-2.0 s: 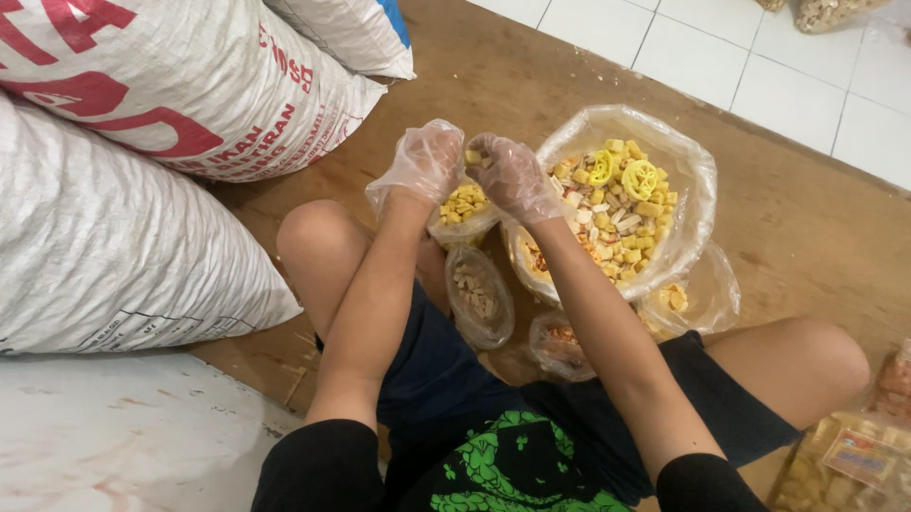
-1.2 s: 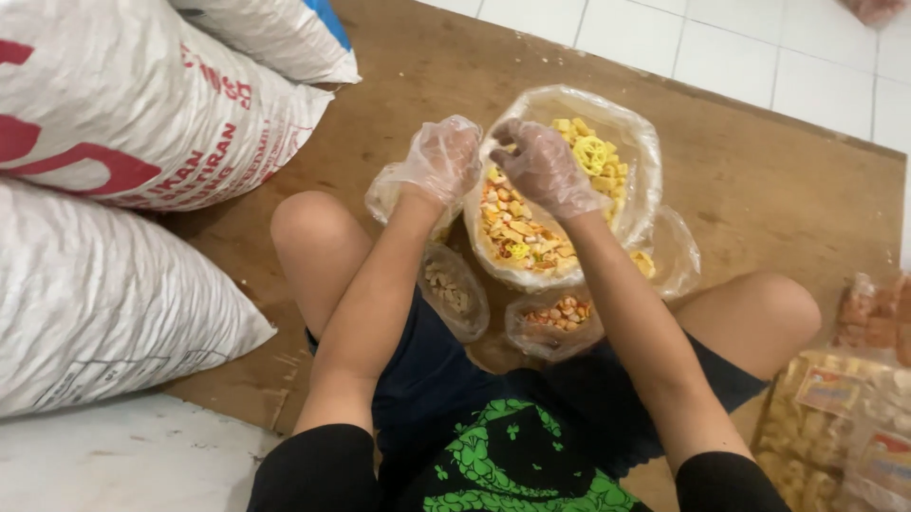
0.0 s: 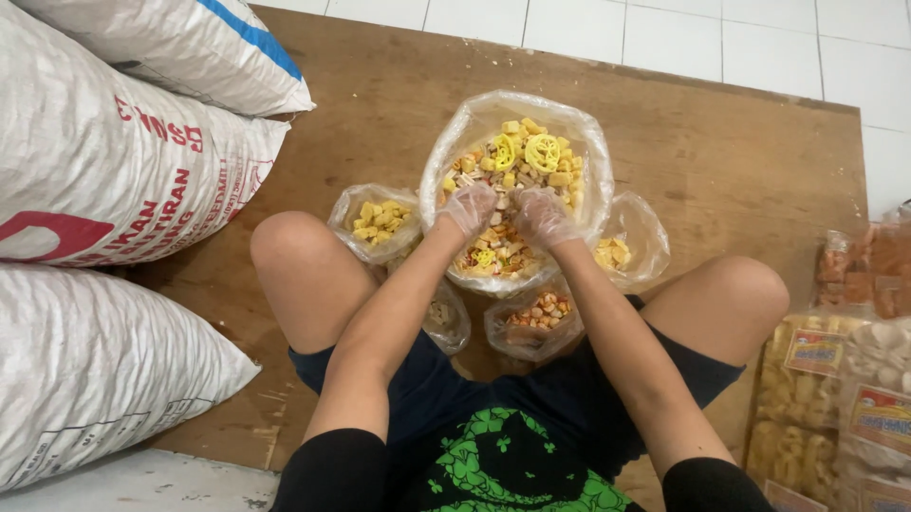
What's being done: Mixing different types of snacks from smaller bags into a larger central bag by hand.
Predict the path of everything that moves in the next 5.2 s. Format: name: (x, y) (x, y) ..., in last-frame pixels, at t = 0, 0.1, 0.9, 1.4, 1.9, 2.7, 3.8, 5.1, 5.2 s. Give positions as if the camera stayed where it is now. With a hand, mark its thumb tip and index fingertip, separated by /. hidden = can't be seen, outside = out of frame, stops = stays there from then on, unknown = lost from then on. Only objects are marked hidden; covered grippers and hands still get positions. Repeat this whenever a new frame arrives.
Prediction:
yellow cube snack: hidden hidden hidden (523, 187) (523, 178) (513, 171) (356, 175) hidden hidden
yellow cube snack: hidden hidden hidden hidden hidden (485, 158) (345, 182) hidden hidden
left hand: (483, 211)/(483, 207) (482, 213)/(482, 208) (502, 207)/(505, 205) (506, 197)/(509, 194) (513, 169)/(521, 165) (474, 172)/(475, 153) (329, 182)/(330, 189) (444, 154)/(441, 161) (456, 149)/(450, 161)
right hand: (511, 216)/(510, 216) (511, 220)/(510, 220) (516, 202)/(505, 196) (512, 192)/(515, 182) (515, 181)/(516, 172) (508, 174)/(506, 169) (358, 186)/(362, 174) (479, 161)/(482, 152) (490, 168)/(495, 160)

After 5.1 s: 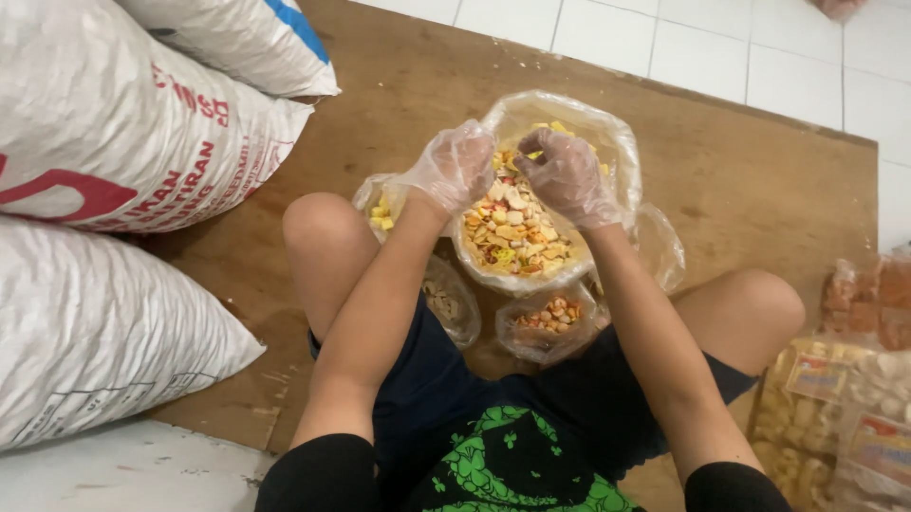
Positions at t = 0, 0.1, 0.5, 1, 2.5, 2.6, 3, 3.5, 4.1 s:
yellow cube snack: hidden hidden hidden hidden (525, 172) (519, 173) (477, 159) (388, 156) hidden
yellow cube snack: hidden hidden hidden hidden (517, 159) (501, 156) (444, 133) (370, 155) hidden
left hand: (480, 151)/(477, 158) (493, 147)/(485, 159) (513, 187)/(508, 195) (497, 188)/(491, 190) (492, 153)/(496, 157) (492, 165)/(497, 157) (453, 138)/(440, 147) (373, 162)/(361, 161) (374, 169)/(364, 167)
right hand: (514, 161)/(518, 153) (525, 169)/(529, 161) (506, 216)/(509, 214) (506, 222)/(508, 224) (514, 176)/(525, 170) (505, 177)/(519, 168) (462, 168)/(475, 154) (385, 167)/(388, 147) (386, 174)/(380, 149)

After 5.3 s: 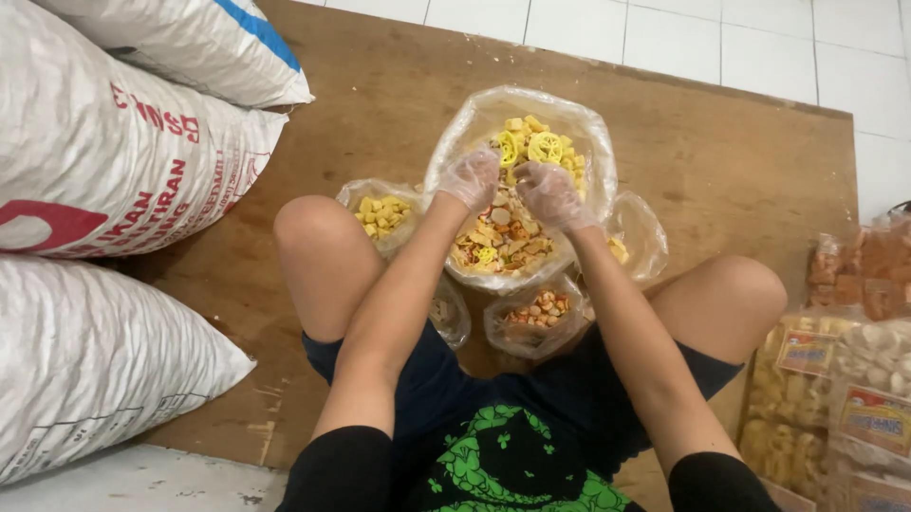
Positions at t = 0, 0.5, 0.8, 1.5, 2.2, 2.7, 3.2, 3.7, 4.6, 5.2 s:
yellow cube snack: hidden hidden hidden (535, 167) (544, 147) (539, 145) (536, 141) (508, 151) (376, 172) hidden
yellow cube snack: hidden hidden hidden (520, 165) (528, 148) (522, 148) (520, 145) (493, 154) (359, 176) hidden
left hand: (490, 181)/(489, 175) (491, 192)/(488, 180) (488, 193)/(486, 187) (522, 174)/(516, 173) (531, 157)/(535, 142) (526, 160)/(529, 139) (528, 162)/(526, 140) (495, 173)/(488, 157) (354, 172)/(350, 177) (343, 164)/(343, 169)
right hand: (513, 190)/(509, 177) (496, 192)/(499, 179) (504, 181)/(503, 185) (527, 172)/(525, 173) (535, 148)/(534, 150) (532, 150)/(530, 142) (532, 148)/(530, 135) (497, 157)/(497, 141) (371, 191)/(372, 166) (364, 189)/(362, 169)

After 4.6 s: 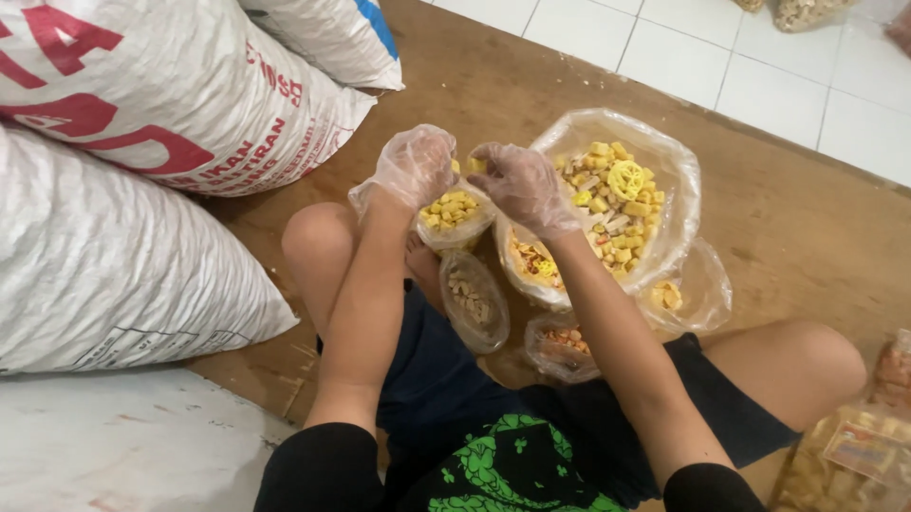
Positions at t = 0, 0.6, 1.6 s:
left hand: (450, 161)/(445, 165) (441, 152)/(439, 157) (560, 200)/(543, 200)
right hand: (466, 181)/(473, 159) (454, 179)/(457, 160) (626, 200)/(628, 192)

